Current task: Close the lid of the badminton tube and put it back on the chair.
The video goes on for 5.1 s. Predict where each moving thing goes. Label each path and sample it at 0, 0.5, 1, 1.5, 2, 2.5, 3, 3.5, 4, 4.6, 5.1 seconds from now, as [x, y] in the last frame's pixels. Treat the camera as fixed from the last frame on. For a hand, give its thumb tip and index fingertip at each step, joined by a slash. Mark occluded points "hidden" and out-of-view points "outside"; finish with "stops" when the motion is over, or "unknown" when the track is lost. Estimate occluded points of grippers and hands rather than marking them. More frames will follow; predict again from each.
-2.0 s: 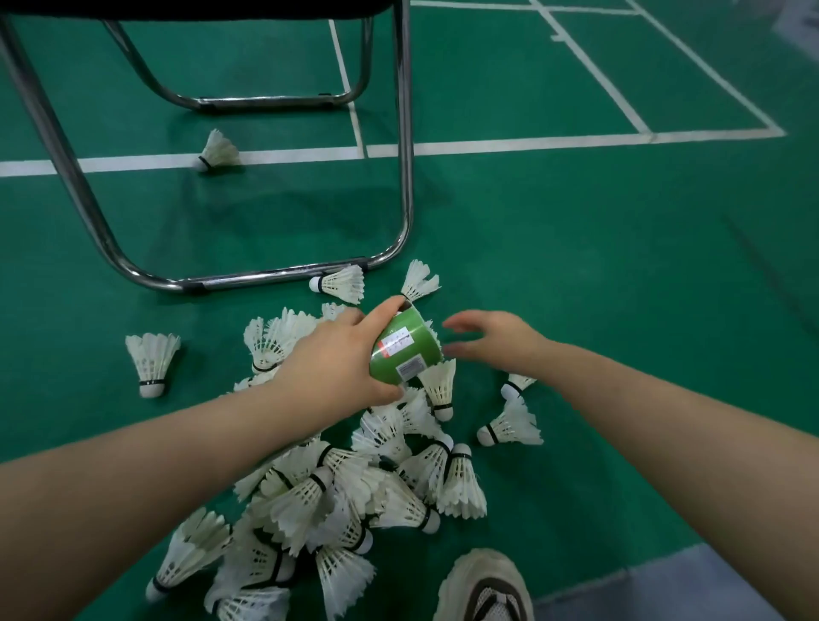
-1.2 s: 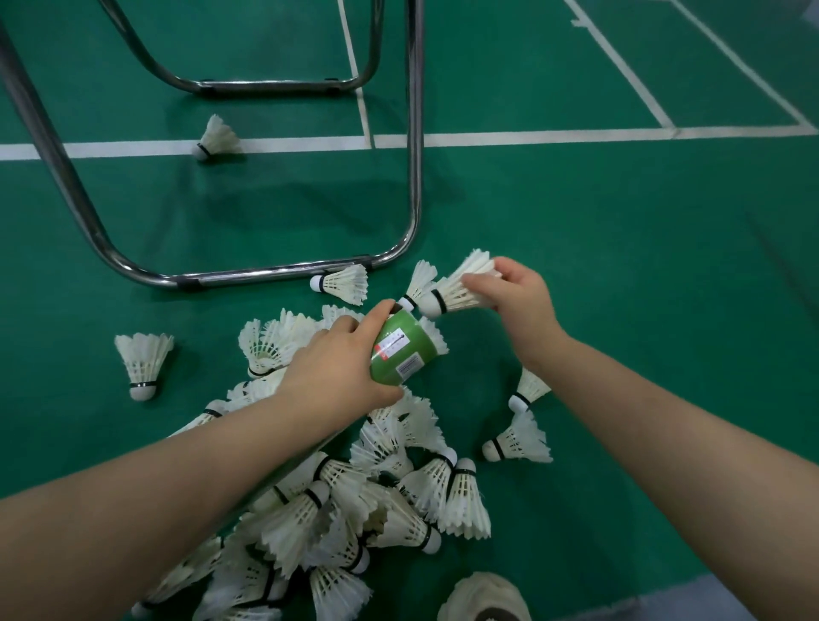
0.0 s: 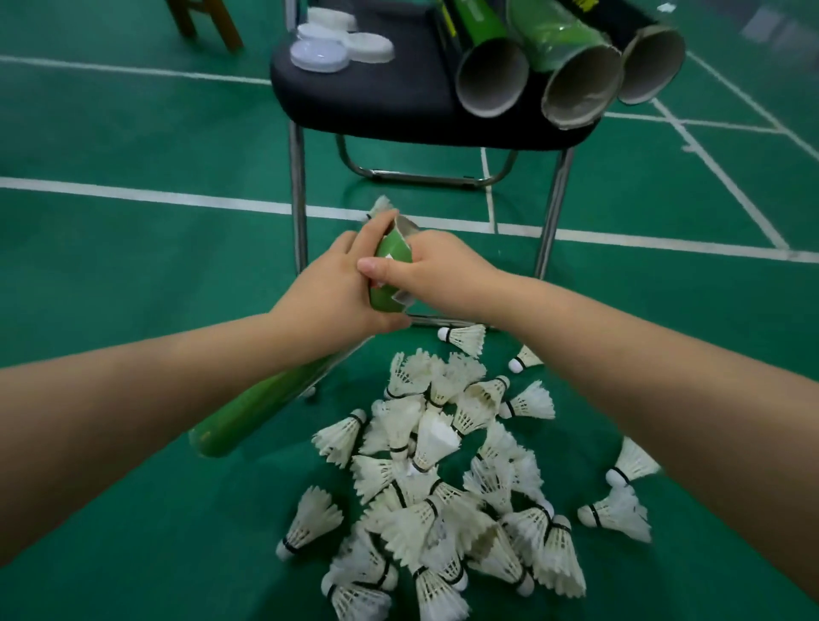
green badminton tube: [292, 380] [279, 366] [314, 345] [298, 303] [297, 280] [304, 272] [310, 274] [305, 276] [287, 291] [296, 305] [296, 309]
white plastic tube lid: [319, 54] [319, 54] [319, 54] [319, 54] [319, 54] [319, 54] [306, 58] [292, 79] [297, 182] [294, 216] [299, 215]
left hand: [415, 319]/[396, 201] [370, 302]/[334, 191] [378, 255]/[341, 175] [312, 191]/[273, 124] [299, 155]/[274, 122] [331, 157]/[272, 106] [356, 159]/[295, 97] [342, 156]/[274, 101] [336, 197]/[268, 124] [265, 183]/[299, 177] [269, 190]/[302, 180]
right hand: [351, 258]/[378, 272] [301, 285]/[307, 243] [290, 236]/[330, 229] [225, 174]/[275, 220] [228, 149]/[274, 191] [275, 91]/[278, 61] [277, 80]/[300, 32] [279, 46]/[279, 47] [299, 154]/[292, 157] [302, 190]/[288, 186] [307, 189]/[291, 181]

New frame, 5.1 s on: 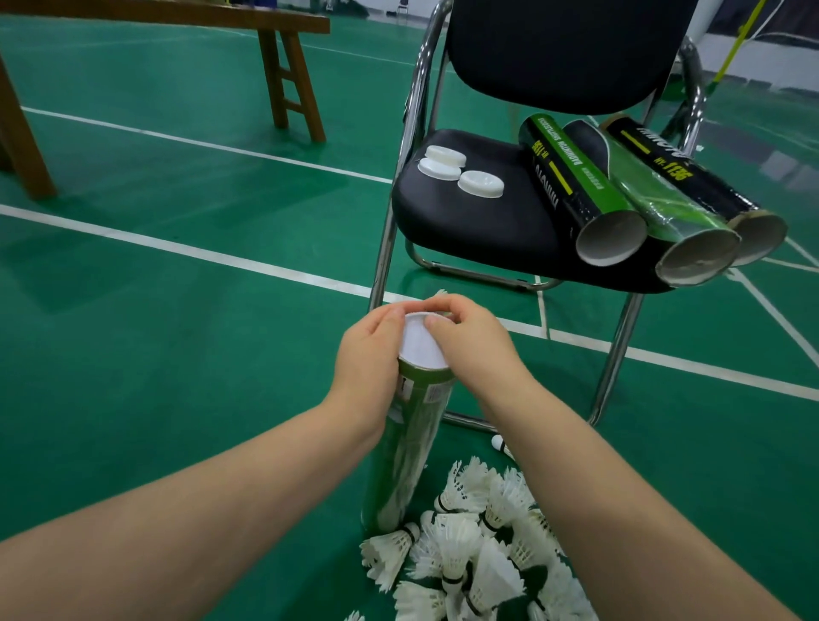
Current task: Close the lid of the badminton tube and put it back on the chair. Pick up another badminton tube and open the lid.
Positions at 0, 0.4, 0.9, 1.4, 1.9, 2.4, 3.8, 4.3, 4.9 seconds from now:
green badminton tube: [409, 435] [405, 458] [472, 426] [538, 276] [632, 32] [620, 106] [579, 181] [579, 181] hidden
white plastic tube lid: [425, 341] [422, 372] [495, 477] [628, 393] [674, 195] [610, 212] [597, 231] [597, 231] hidden
black badminton tube with green stripe: [577, 186] [577, 186] [577, 186] [577, 186] [577, 186] hidden [605, 84] [249, 284] [221, 491]
left hand: [400, 313]/[437, 311] [421, 333]/[431, 355] [573, 591]/[493, 322] [640, 509]/[639, 207] [642, 285]/[691, 45] [601, 264]/[640, 127] [627, 192]/[672, 40] [380, 358]/[394, 253] [316, 543]/[321, 459]
right hand: [429, 313]/[412, 302] [401, 343]/[411, 368] [430, 510]/[430, 347] [492, 420]/[546, 236] [574, 228]/[633, 79] [569, 226]/[597, 160] [638, 185]/[683, 114] [344, 399]/[389, 288] [291, 564]/[315, 481]

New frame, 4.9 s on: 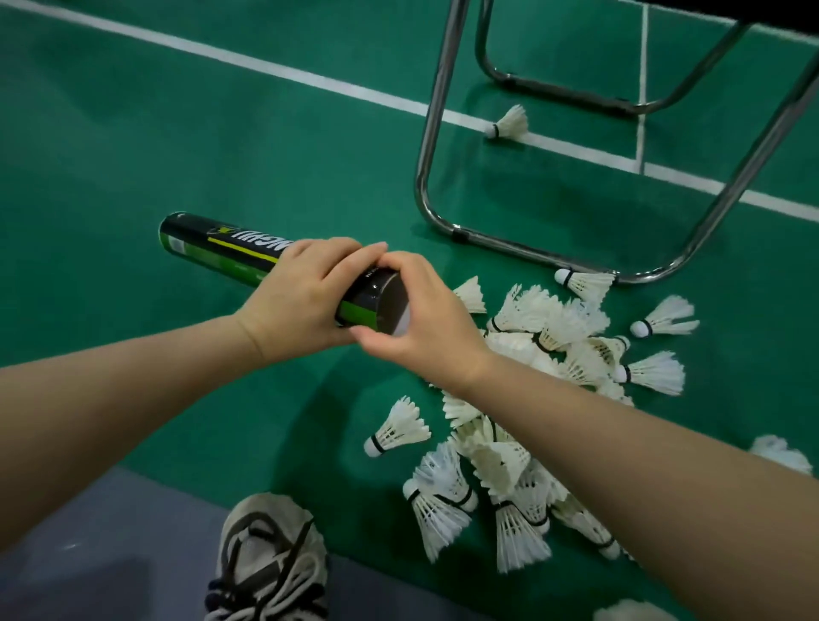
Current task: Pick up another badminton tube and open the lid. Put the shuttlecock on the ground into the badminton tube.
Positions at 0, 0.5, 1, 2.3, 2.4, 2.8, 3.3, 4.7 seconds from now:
black badminton tube with green stripe: [279, 265] [291, 306] [283, 311] [306, 404] [306, 402] [317, 398] [320, 365] [371, 313]
white feather shuttlecock: [444, 475] [444, 475] [430, 468] [471, 439] [469, 441] hidden hidden hidden
left hand: [374, 319]/[379, 242] [376, 356]/[384, 290] [369, 371]/[384, 304] [435, 471]/[453, 380] [434, 467]/[451, 379] [439, 474]/[458, 389] [456, 401]/[455, 318] [499, 354]/[498, 277]
right hand: [352, 330]/[373, 262] [366, 372]/[408, 299] [410, 496]/[420, 467] [461, 446]/[437, 468] [435, 453]/[423, 460] [451, 428]/[432, 438] [545, 382]/[571, 353] [508, 288]/[493, 312]

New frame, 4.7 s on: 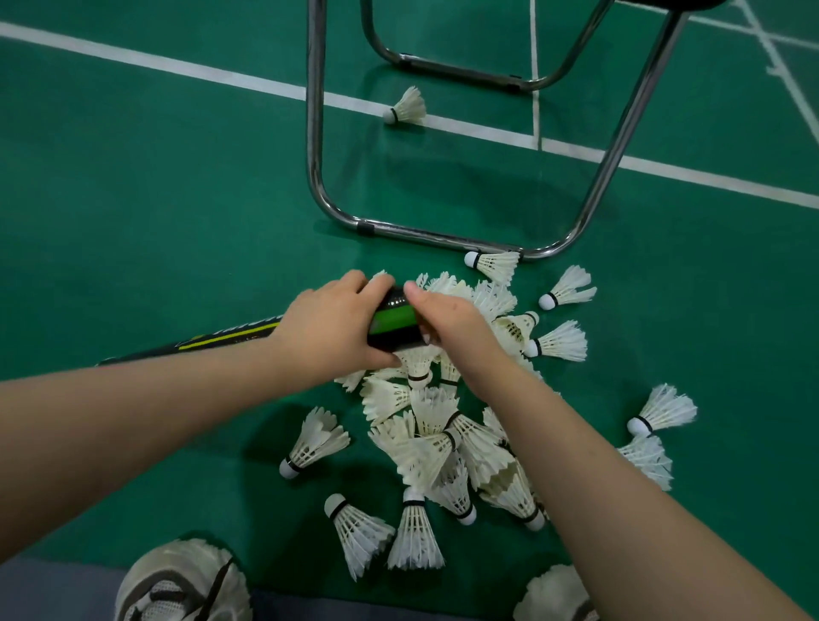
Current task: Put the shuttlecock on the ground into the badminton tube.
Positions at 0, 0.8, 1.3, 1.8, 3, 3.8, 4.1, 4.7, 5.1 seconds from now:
black badminton tube with green stripe: [262, 333] [269, 280] [263, 290] [279, 291] [297, 287] [263, 273] [248, 273] [250, 278] [231, 262]
white feather shuttlecock: [445, 287] [426, 291] [407, 265] hidden hidden hidden hidden hidden hidden
white feather shuttlecock: [491, 302] [491, 302] [491, 302] [491, 302] [491, 302] [450, 296] [446, 251] hidden hidden
left hand: [405, 355]/[396, 276] [387, 304]/[369, 244] [394, 313]/[381, 244] [407, 323]/[399, 256] [426, 314]/[416, 247] [388, 296]/[376, 233] [374, 295]/[362, 234] [375, 299]/[363, 235] [353, 280]/[338, 215]
right hand: [400, 288]/[389, 316] [438, 275]/[433, 291] [414, 256]/[389, 281] [431, 247]/[415, 271] [440, 241]/[406, 282] [447, 279]/[465, 261] [456, 238]/[456, 249] [366, 235]/[346, 264] [386, 201]/[365, 222]

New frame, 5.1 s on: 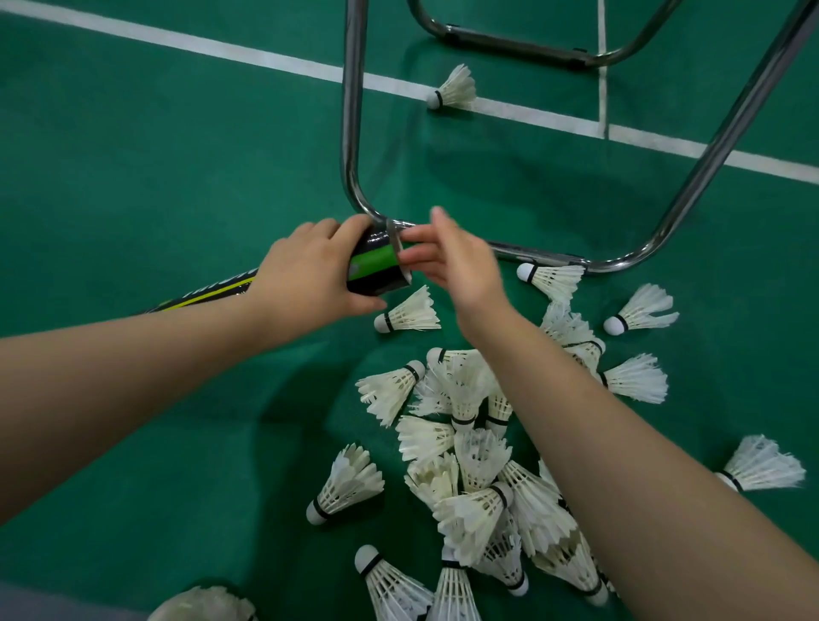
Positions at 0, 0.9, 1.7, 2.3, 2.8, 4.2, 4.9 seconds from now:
black badminton tube with green stripe: [243, 283] [257, 316] [290, 329] [490, 293] [491, 307] [435, 276] [430, 280]
white feather shuttlecock: [465, 387] [470, 390] [459, 322] hidden hidden hidden hidden
white feather shuttlecock: [553, 279] [553, 279] [553, 279] [553, 279] [553, 279] [551, 276] [494, 273]
left hand: [386, 304]/[370, 224] [402, 349]/[391, 267] [439, 367]/[433, 280] [499, 337]/[486, 252] [499, 350]/[481, 275] [449, 317]/[429, 239] [446, 326]/[427, 246]
right hand: [429, 210]/[403, 236] [455, 408]/[457, 386] [464, 301]/[424, 343] [573, 257]/[550, 276] [563, 301]/[563, 311] [577, 273]/[560, 278] [511, 247]/[507, 268]

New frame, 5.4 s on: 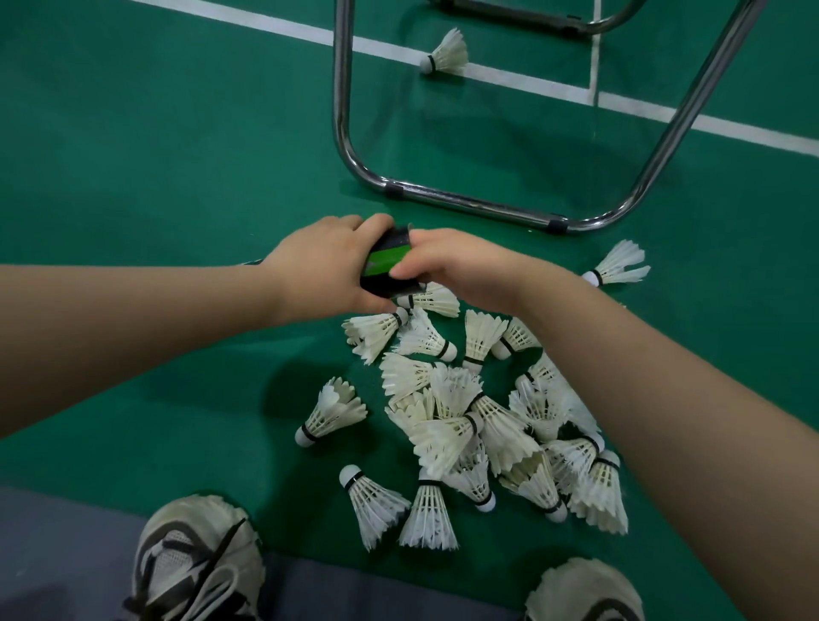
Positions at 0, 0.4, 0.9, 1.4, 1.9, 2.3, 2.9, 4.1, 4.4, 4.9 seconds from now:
black badminton tube with green stripe: [384, 262] [361, 280] [343, 308] [332, 291] [359, 309] [381, 298] [382, 312] [430, 332] [444, 312] [470, 324]
white feather shuttlecock: [424, 337] [424, 337] [410, 337] [366, 260] hidden hidden hidden hidden hidden hidden
white feather shuttlecock: [454, 388] [454, 388] [454, 388] [454, 388] [454, 388] [454, 388] [474, 367] hidden hidden hidden
left hand: [399, 306]/[391, 227] [376, 328]/[361, 249] [355, 352]/[342, 269] [351, 335]/[331, 258] [374, 352]/[363, 276] [390, 346]/[377, 262] [392, 359]/[380, 277] [440, 371]/[434, 292] [450, 362]/[449, 268] [477, 373]/[477, 281]
right hand: [385, 281]/[380, 272] [386, 230]/[378, 256] [404, 341]/[402, 337] [369, 254]/[361, 269] [343, 275]/[322, 311] [445, 259]/[446, 283] [464, 370]/[458, 347] [401, 317]/[388, 330] [541, 259]/[519, 275] [538, 438]/[531, 413]

